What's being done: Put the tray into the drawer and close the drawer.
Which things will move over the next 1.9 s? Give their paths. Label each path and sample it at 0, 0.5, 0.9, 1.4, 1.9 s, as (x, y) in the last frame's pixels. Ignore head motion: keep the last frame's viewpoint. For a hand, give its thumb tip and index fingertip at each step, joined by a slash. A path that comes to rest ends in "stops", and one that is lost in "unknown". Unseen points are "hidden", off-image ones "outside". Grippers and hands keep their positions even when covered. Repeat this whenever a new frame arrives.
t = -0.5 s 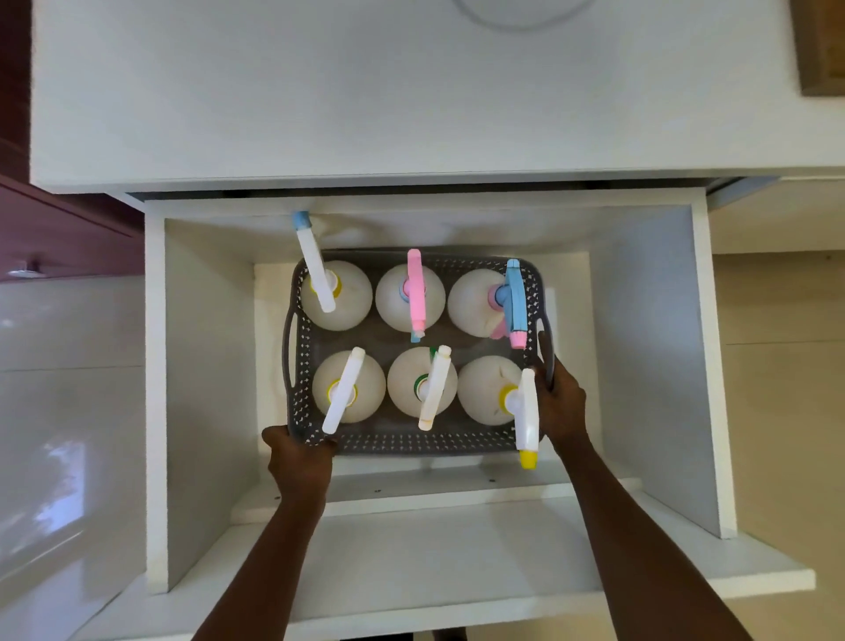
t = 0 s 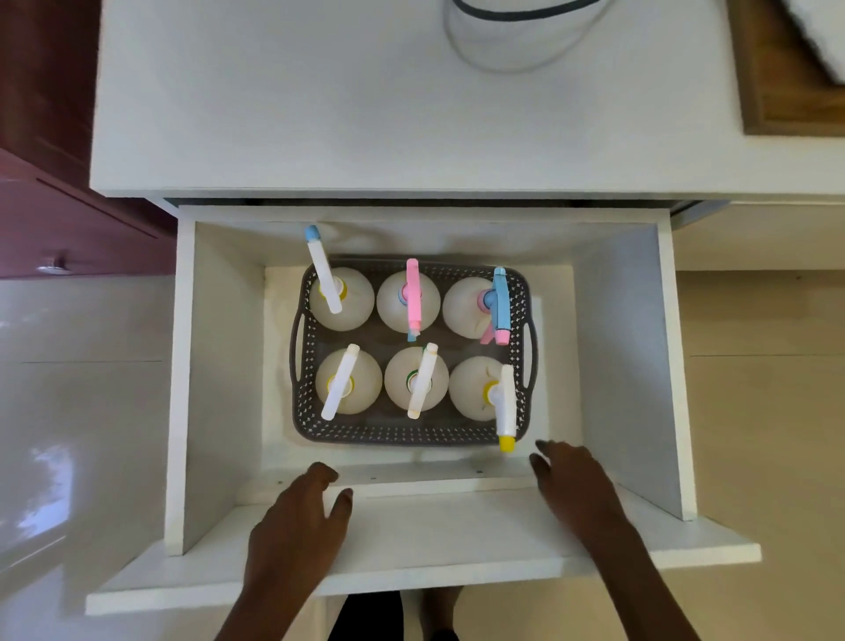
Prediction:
white drawer: (424, 403) (425, 394) (424, 316) (422, 244) (405, 216)
left hand: (349, 484)/(337, 469) (356, 475)/(348, 456) (356, 317)/(331, 287) (414, 264)/(378, 134) (330, 201)/(375, 133)
right hand: (535, 450)/(534, 441) (512, 457)/(509, 461) (503, 309)/(504, 311) (488, 251)/(478, 179) (500, 188)/(492, 141)

